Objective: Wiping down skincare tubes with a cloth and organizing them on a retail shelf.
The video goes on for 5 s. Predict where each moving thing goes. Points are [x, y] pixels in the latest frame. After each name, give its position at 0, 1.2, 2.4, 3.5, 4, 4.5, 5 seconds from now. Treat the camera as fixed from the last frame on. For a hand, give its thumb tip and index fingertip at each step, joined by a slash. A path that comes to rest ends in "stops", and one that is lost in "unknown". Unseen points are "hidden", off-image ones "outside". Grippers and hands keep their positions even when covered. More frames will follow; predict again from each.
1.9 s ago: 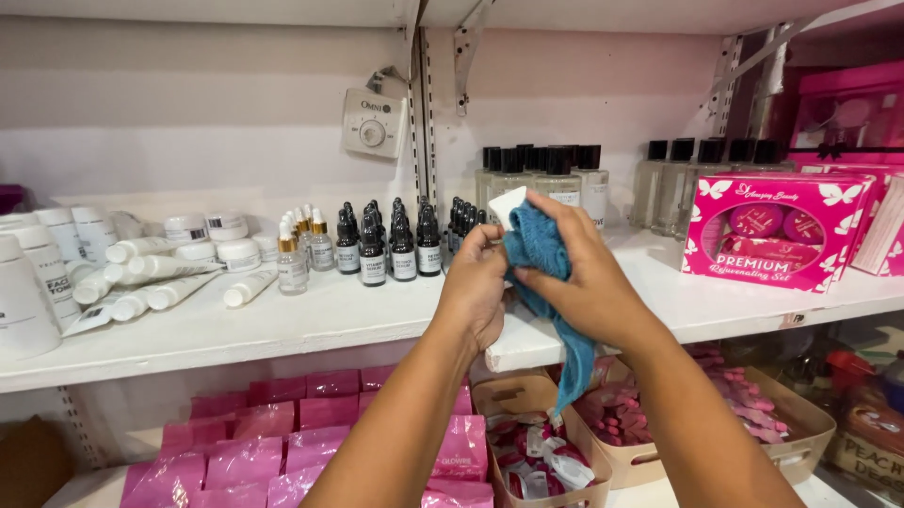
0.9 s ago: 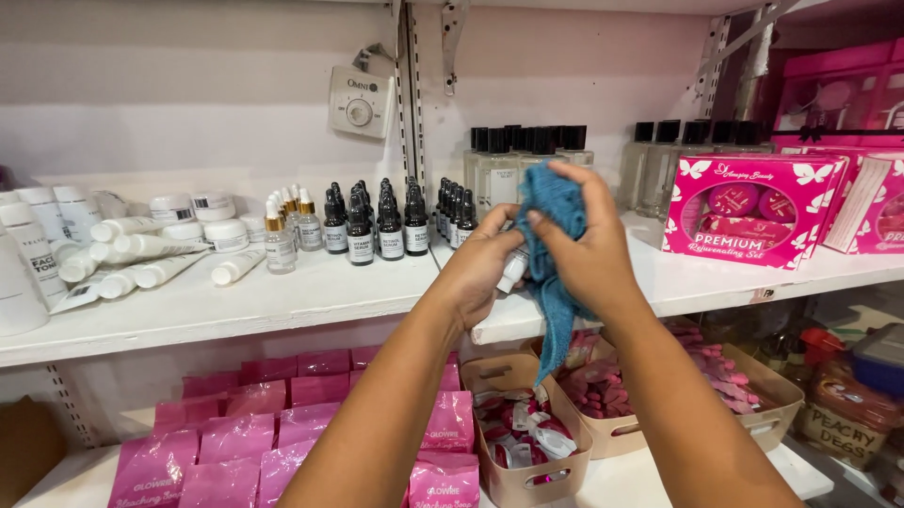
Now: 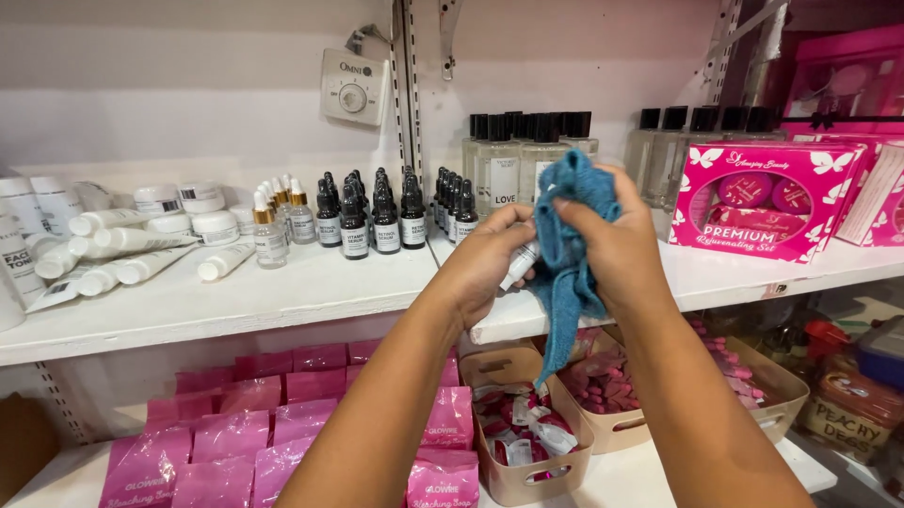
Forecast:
blue cloth: [568, 247] [566, 246] [553, 256] [533, 238] stops
white skincare tube: [524, 260] [530, 267] [491, 205] [212, 173] hidden hidden hidden
left hand: [534, 224]/[546, 228] [535, 230]/[550, 232] [483, 197]/[508, 213] [220, 174]/[184, 178] [225, 242]/[214, 232] [227, 249]/[216, 239] [210, 242]/[207, 238]
right hand: [564, 201]/[574, 173] [549, 209]/[569, 162] [541, 233]/[549, 199] [286, 242]/[280, 217] [238, 245]/[212, 210] [219, 254]/[203, 220] [224, 257]/[208, 226]

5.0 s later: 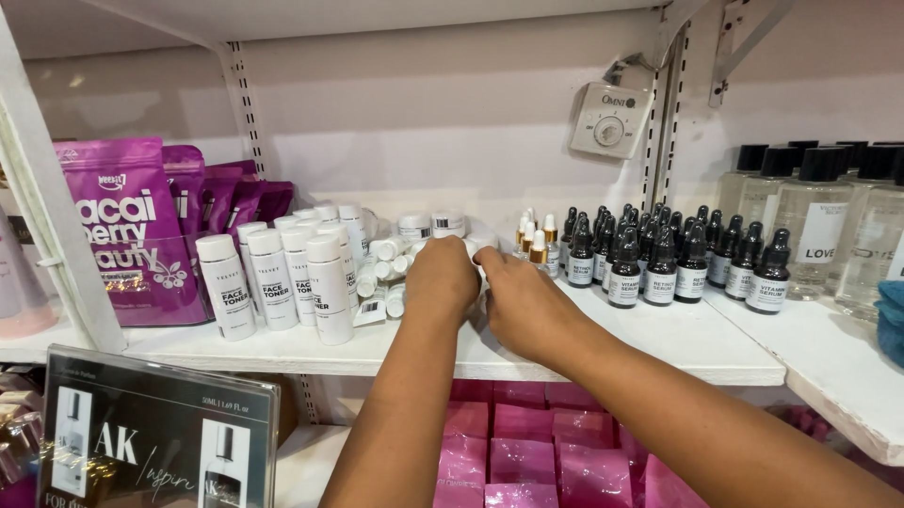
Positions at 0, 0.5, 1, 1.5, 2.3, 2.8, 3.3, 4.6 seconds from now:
left hand: [464, 273]/[459, 268] [419, 220]/[419, 225] [438, 274]/[420, 256] [416, 239]/[410, 229] [398, 228]/[394, 223] [407, 210]/[415, 210] [413, 214]/[418, 218] [567, 220]/[549, 231]
right hand: [499, 296]/[484, 263] [464, 307]/[449, 290] [451, 315]/[457, 310] [448, 309]/[442, 289] [442, 319]/[436, 311] [453, 307]/[450, 304] [458, 260]/[453, 243] [625, 313]/[608, 272]

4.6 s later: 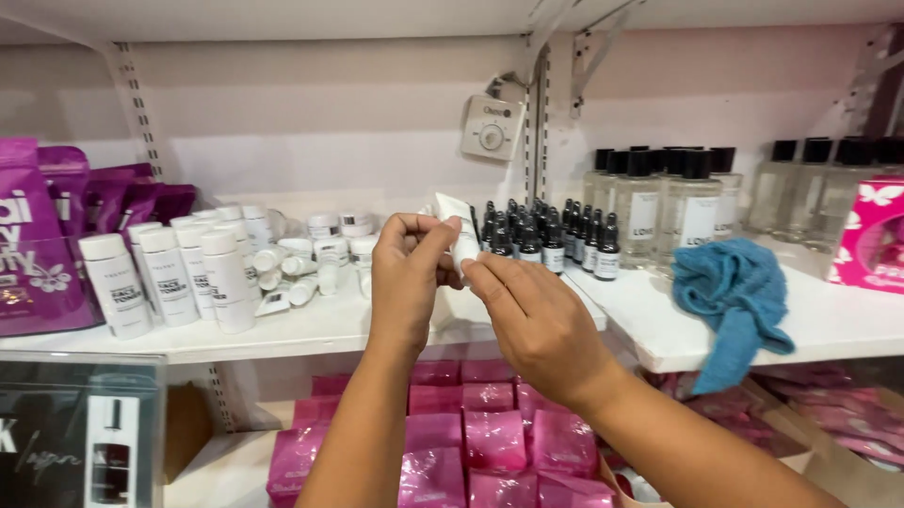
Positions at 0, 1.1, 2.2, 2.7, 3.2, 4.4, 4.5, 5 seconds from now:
blue cloth: [732, 299] [715, 301] [670, 275] [717, 294] [713, 303] [678, 314] [681, 321] [683, 325]
white skincare tube: [459, 233] [679, 255] [655, 298] [698, 291] [696, 303] [626, 232] [630, 238] [609, 248]
left hand: [450, 220]/[439, 229] [680, 271]/[679, 253] [672, 281]/[677, 248] [703, 295]/[707, 270] [710, 318]/[691, 280] [652, 273]/[631, 259] [646, 264]/[626, 262] [627, 255]/[618, 268]
right hand: [492, 292]/[473, 259] [767, 269]/[771, 250] [678, 272]/[687, 217] [738, 234]/[745, 224] [727, 245]/[725, 232] [672, 288]/[666, 236] [677, 286]/[682, 261] [675, 309]/[675, 267]

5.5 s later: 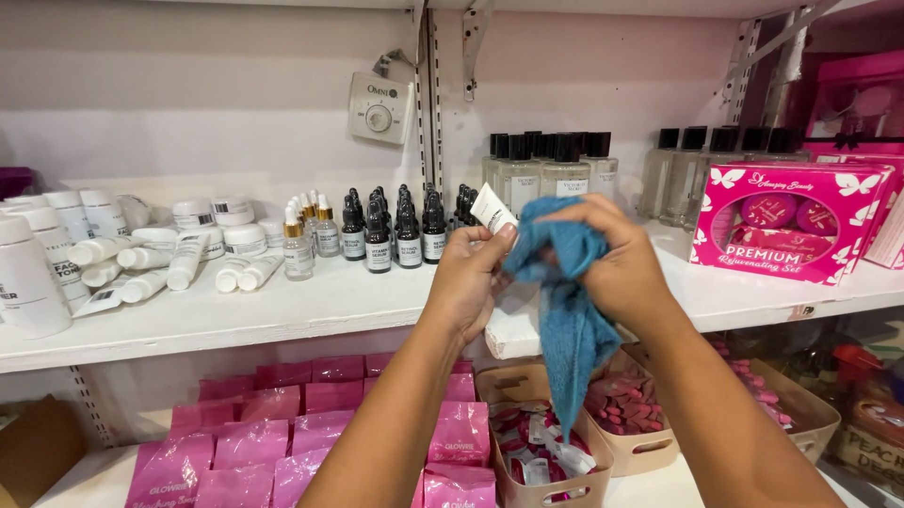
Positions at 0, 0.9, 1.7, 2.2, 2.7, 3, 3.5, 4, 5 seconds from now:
blue cloth: [565, 294] [582, 288] [557, 293] [557, 295] [543, 293] [584, 283] [582, 283] [564, 286] [581, 266]
white skincare tube: [497, 217] [544, 279] [524, 237] [511, 213] [530, 232] [543, 246] [512, 231] [485, 226] [255, 212]
left hand: [507, 231]/[499, 234] [555, 267]/[555, 242] [527, 245]/[536, 246] [512, 252]/[527, 237] [508, 239]/[531, 233] [532, 256]/[549, 237] [527, 246]/[514, 231] [481, 220]/[486, 227] [259, 212]/[232, 214]
right hand: [542, 256]/[538, 228] [568, 221]/[575, 204] [515, 281]/[505, 241] [547, 282]/[523, 258] [519, 290]/[505, 239] [577, 223]/[580, 188] [570, 213]/[582, 202] [548, 246]/[549, 235] [327, 250]/[316, 228]

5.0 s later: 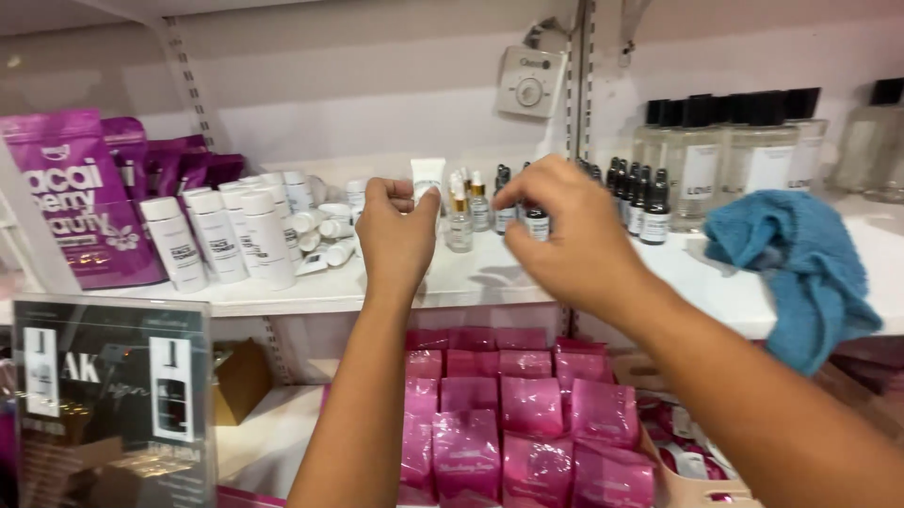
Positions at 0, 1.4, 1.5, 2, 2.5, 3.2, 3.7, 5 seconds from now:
left hand: [433, 191]/[408, 193] [381, 237]/[371, 227] [380, 239]/[371, 229] [379, 239]/[377, 239] [376, 237]/[379, 226] [365, 243]/[355, 239] [366, 240]/[357, 243] [381, 187]/[363, 153]
right hand: [513, 226]/[504, 205] [387, 242]/[386, 221] [388, 242]/[388, 227] [391, 247]/[390, 235] [401, 249]/[396, 228] [384, 268]/[368, 248] [386, 262]/[371, 236] [404, 205]/[401, 158]

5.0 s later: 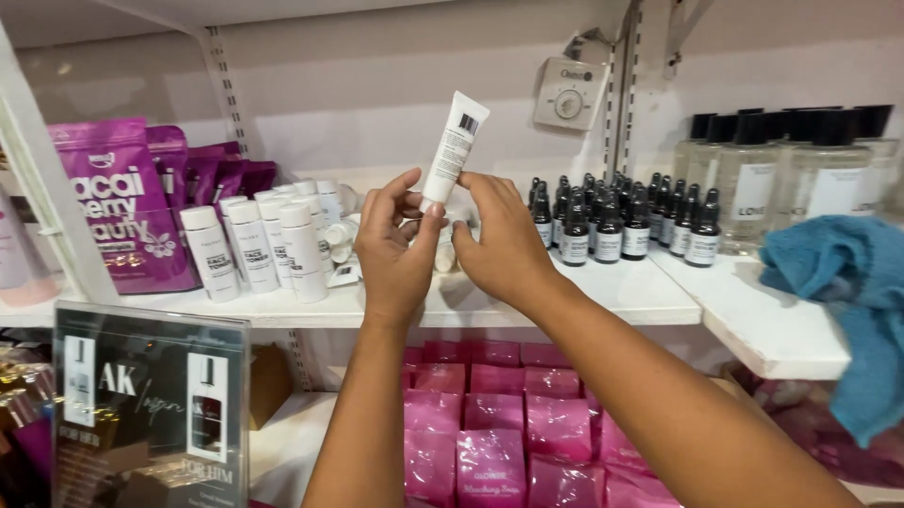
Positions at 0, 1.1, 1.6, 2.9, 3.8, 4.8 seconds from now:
blue cloth: [845, 289] [826, 336] [902, 291] [884, 294] [847, 285] [863, 308]
white skincare tube: [453, 150] [797, 205] [811, 207] [820, 275] hidden [765, 217]
left hand: [438, 208]/[420, 172] [802, 268]/[789, 236] [804, 278]/[803, 235] [825, 325]/[807, 266] [779, 277]/[787, 254] [771, 255]/[769, 246]
right hand: [459, 226]/[458, 177] [805, 290]/[814, 232] [897, 269]/outside [861, 203]/outside [821, 239]/outside [830, 250]/[857, 201]

